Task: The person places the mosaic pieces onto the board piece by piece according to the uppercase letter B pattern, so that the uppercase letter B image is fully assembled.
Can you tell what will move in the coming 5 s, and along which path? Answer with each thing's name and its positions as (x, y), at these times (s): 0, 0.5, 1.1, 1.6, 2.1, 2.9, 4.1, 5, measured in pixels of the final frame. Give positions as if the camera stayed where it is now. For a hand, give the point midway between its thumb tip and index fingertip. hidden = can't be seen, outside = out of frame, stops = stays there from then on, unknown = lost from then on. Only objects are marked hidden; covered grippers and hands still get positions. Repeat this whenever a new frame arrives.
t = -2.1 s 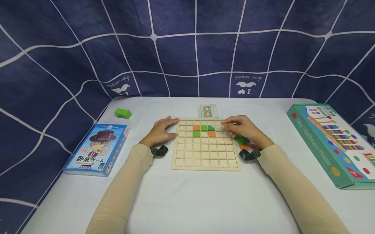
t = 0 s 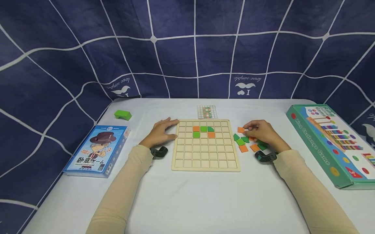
orange square tile: (241, 130) (241, 128) (229, 125) (214, 134) (199, 142) (197, 140) stops
right hand: (244, 132) (243, 128) (231, 128) (216, 137) (201, 144) (197, 141) (197, 140) (241, 114)

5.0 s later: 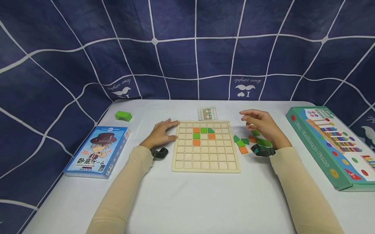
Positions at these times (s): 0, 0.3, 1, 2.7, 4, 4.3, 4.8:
light green square tile: (256, 133) (256, 133) (256, 133) (252, 126) (221, 124) (212, 127) (204, 132)
right hand: (241, 116) (255, 116) (261, 125) (254, 128) (222, 126) (213, 128) (206, 133)

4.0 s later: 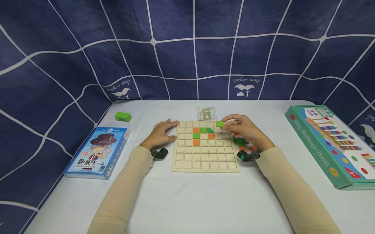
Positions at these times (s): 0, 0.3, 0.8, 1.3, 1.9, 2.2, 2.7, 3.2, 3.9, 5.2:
light green square tile: (220, 124) (211, 127) (204, 132) (204, 139) (204, 142) stops
right hand: (221, 125) (212, 128) (206, 133) (206, 140) (206, 144) (205, 144) (205, 143) (209, 138) (233, 134) (236, 138)

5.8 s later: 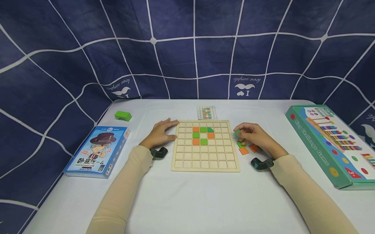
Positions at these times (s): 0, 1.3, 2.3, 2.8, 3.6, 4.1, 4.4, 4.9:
dark green quarter-circle tile: (237, 133) (212, 139) stops
right hand: (235, 134) (212, 137) (211, 141) (214, 136) (247, 128) (263, 132) (266, 135) (267, 140)

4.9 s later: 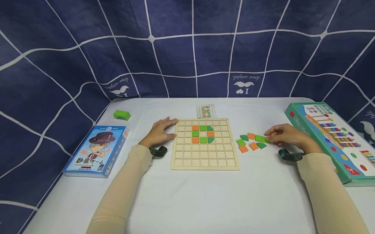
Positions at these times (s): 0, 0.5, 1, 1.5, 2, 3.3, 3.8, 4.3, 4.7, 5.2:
light green square tile: (267, 140) (266, 139) (264, 133) (252, 129) (237, 129) (197, 137) (197, 139) (196, 146) stops
right hand: (267, 138) (270, 142) (267, 134) (255, 130) (240, 131) (198, 140) (198, 141) (197, 148) stops

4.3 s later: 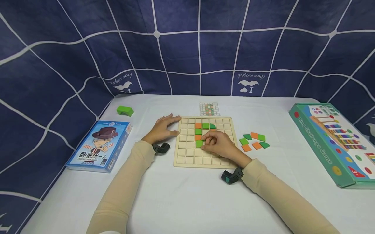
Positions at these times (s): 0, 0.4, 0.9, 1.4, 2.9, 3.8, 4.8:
orange square tile: (246, 148) (246, 148) (246, 148) (246, 148) (246, 148) (246, 148) (244, 139)
right hand: (200, 146) (200, 146) (200, 146) (212, 143) (250, 145) (249, 150) (246, 142)

